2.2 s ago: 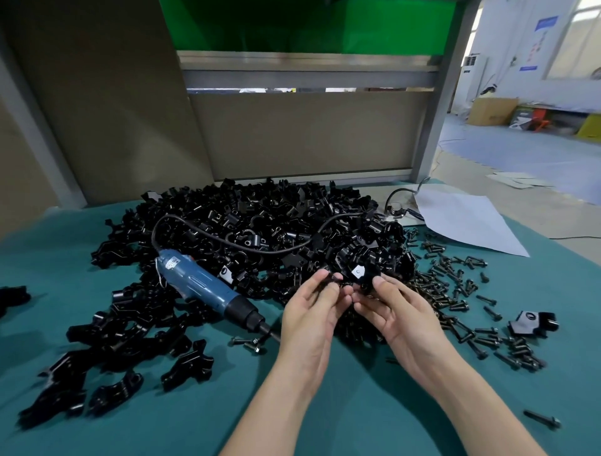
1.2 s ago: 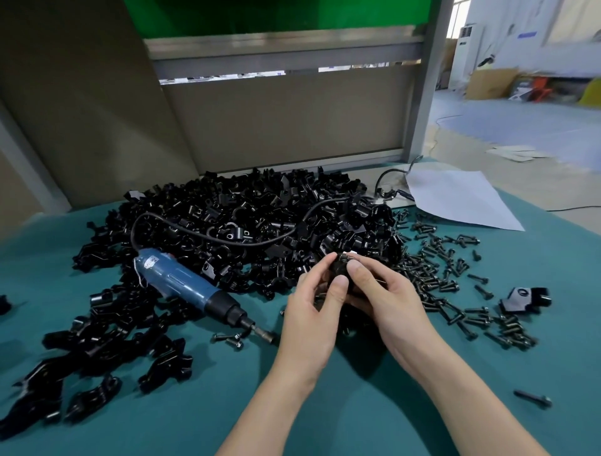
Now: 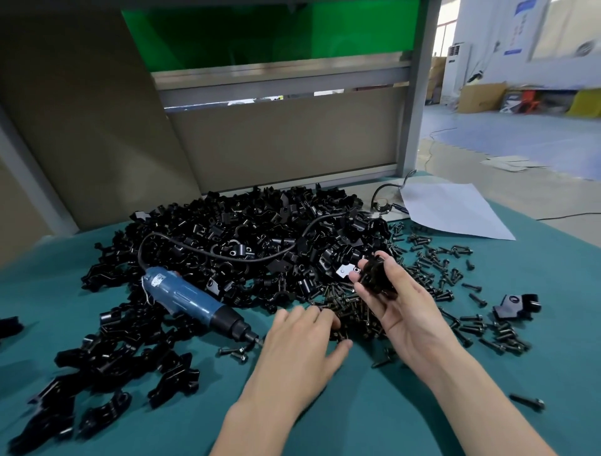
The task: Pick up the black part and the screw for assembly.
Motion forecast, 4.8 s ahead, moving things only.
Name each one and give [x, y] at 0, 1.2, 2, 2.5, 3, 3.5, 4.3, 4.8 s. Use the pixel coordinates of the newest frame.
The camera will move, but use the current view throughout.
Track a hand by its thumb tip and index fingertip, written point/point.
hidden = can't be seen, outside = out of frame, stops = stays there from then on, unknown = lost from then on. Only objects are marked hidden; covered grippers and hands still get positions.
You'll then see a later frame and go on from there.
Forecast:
black clamp assembly: [377, 276] [375, 277] [349, 301] [352, 302] [353, 301] [357, 301] stops
left hand: [352, 332]/[338, 320] [332, 296]/[339, 273] [317, 292]/[320, 286] [324, 294]/[331, 286] [321, 292]/[320, 280] [326, 289]/[331, 290] [328, 298]/[333, 293] [327, 301]/[329, 289]
right hand: [386, 260]/[370, 253] [381, 263]/[370, 251] [331, 303]/[328, 285] [331, 303]/[329, 286] [330, 306]/[326, 286] [333, 305]/[329, 285] stops

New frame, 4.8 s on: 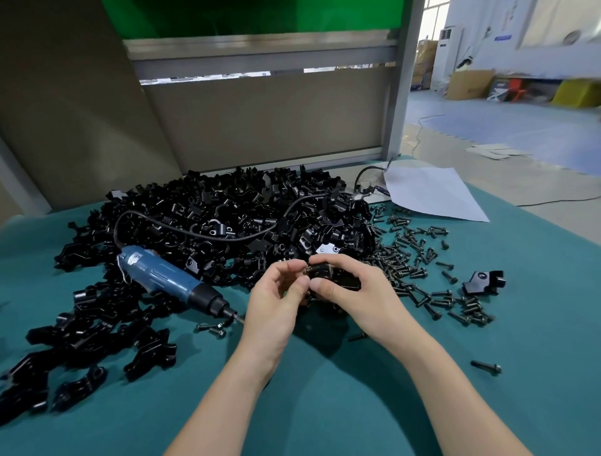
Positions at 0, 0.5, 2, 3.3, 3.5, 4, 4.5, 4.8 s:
black clamp assembly: [335, 277] [333, 281] [355, 256] [343, 265] [341, 265] stops
dark metal screw: [311, 270] [312, 273] [348, 245] [336, 249] [333, 249] [327, 252] [328, 250] [332, 249]
dark metal screw: hidden hidden hidden [317, 271] [318, 269] [312, 268] [305, 271] [315, 273]
left hand: [305, 277]/[306, 266] [303, 269]/[306, 262] [307, 269]/[314, 261] [317, 269]/[322, 272] [316, 271]/[319, 267] [315, 268]/[315, 265] [313, 264]/[315, 263] [315, 271]/[319, 265]
right hand: [311, 281]/[308, 260] [311, 288]/[306, 267] [356, 239]/[345, 235] [331, 256]/[327, 243] [326, 254]/[322, 244] [323, 256]/[318, 244] [323, 257]/[320, 242] [325, 254]/[323, 239]

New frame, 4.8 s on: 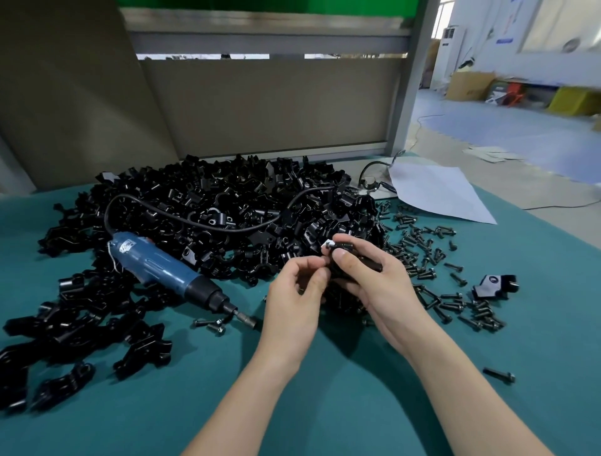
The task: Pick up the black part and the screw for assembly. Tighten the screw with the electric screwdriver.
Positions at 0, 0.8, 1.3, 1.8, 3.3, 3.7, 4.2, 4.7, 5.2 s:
blue electric screwdriver: [166, 272] [166, 272] [166, 272] [166, 272] [189, 215] [184, 233] [198, 248] [201, 252] [202, 252]
black clamp assembly: [348, 263] [346, 263] [345, 264] [347, 264] [345, 267] [336, 271] [340, 271] stops
dark metal screw: [342, 246] [335, 250] [335, 249] [337, 251] [328, 254] [320, 258] [324, 259] stops
left hand: [322, 269]/[327, 262] [320, 274]/[323, 257] [320, 272]/[326, 259] [321, 277]/[326, 257] [187, 186]/[187, 194] [196, 204]/[188, 209] [208, 221]/[204, 228] stops
right hand: [335, 251]/[332, 235] [326, 257]/[325, 240] [327, 256]/[327, 239] [329, 260]/[328, 241] [323, 268]/[319, 247] [315, 269]/[312, 249] [318, 272]/[314, 250] [321, 271]/[317, 250] [324, 269]/[318, 247]

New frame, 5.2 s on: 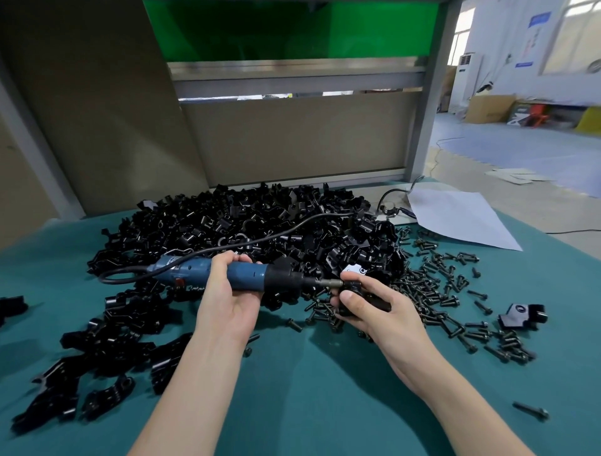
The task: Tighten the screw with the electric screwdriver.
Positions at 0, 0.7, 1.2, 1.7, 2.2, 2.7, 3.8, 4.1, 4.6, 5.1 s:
blue electric screwdriver: [235, 275] [246, 279] [230, 271] [235, 271] [237, 270] [239, 272] [222, 289] [209, 297] stops
black clamp assembly: [365, 298] [365, 301] [355, 299] [354, 309] [356, 304] [354, 307] [361, 302] [369, 310] [364, 359] outside
dark metal screw: [350, 284] hidden hidden [357, 291] [357, 289] [356, 292] [363, 289] hidden hidden hidden
left hand: [240, 250]/[236, 257] [246, 251]/[245, 259] [231, 243]/[230, 252] [239, 241]/[237, 252] [244, 244]/[242, 253] [245, 247]/[243, 254] [208, 268]/[200, 273] [337, 294]/[332, 269] [367, 369]/[365, 337] outside/[563, 438]
right hand: [347, 294]/[341, 273] [342, 297]/[337, 284] [355, 281]/[342, 274] [343, 292]/[332, 287] [343, 288]/[336, 282] [342, 294]/[333, 288] [350, 286]/[340, 283] [380, 283]/[359, 279] [369, 323]/[347, 322] [563, 406]/[546, 422]

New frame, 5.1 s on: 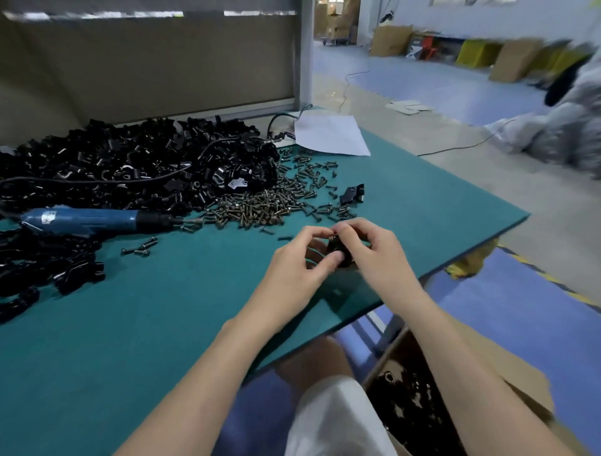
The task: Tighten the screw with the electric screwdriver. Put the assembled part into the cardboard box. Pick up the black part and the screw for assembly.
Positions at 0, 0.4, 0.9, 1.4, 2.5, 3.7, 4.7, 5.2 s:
black metal clamp piece: hidden hidden hidden hidden [236, 179] [189, 203] [180, 205] [193, 210]
black curved clamp half: hidden hidden hidden hidden hidden [164, 210] [168, 219] [177, 219]
left hand: [340, 254]/[335, 238] [366, 257]/[370, 234] [198, 246]/[194, 224] [185, 220]/[173, 202] [148, 198]/[144, 197] [155, 210]/[156, 204] [161, 212]/[175, 209] [166, 217]/[185, 211]
right hand: [339, 223]/[328, 233] [472, 243]/[460, 239] [247, 230]/[248, 206] [211, 211]/[213, 188] [247, 159]/[221, 165] [175, 201]/[174, 192] [187, 203]/[178, 197] [180, 220]/[179, 212]

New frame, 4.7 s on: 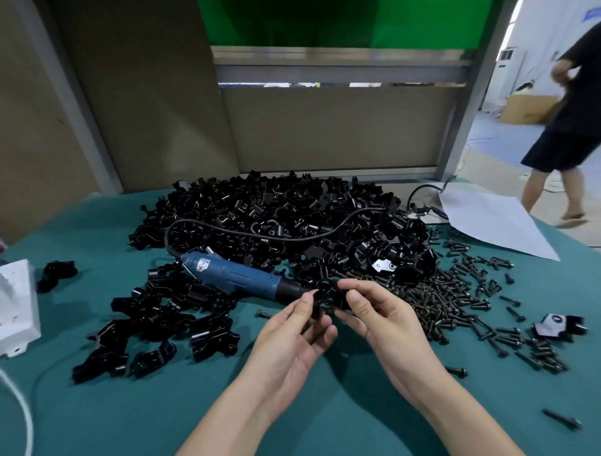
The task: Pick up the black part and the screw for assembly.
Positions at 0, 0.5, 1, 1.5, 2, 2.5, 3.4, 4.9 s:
black metal clamp piece: [338, 295] [350, 304] [354, 303] [359, 302] [385, 281] [442, 271] [461, 274] [435, 275]
black curved clamp half: [319, 306] [327, 307] [336, 309] [340, 309] [376, 287] [432, 274] [451, 274] [426, 276]
left hand: [313, 295]/[329, 296] [317, 303]/[336, 298] [326, 306]/[333, 295] [331, 305]/[337, 295] [286, 308]/[290, 295] [358, 300]/[357, 291] [392, 308]/[383, 305] [388, 318]/[381, 311]
right hand: [348, 297]/[337, 284] [330, 311]/[336, 305] [343, 300]/[336, 277] [342, 297]/[340, 273] [387, 278]/[381, 259] [448, 265]/[445, 253] [463, 265]/[473, 257] [435, 266]/[442, 254]

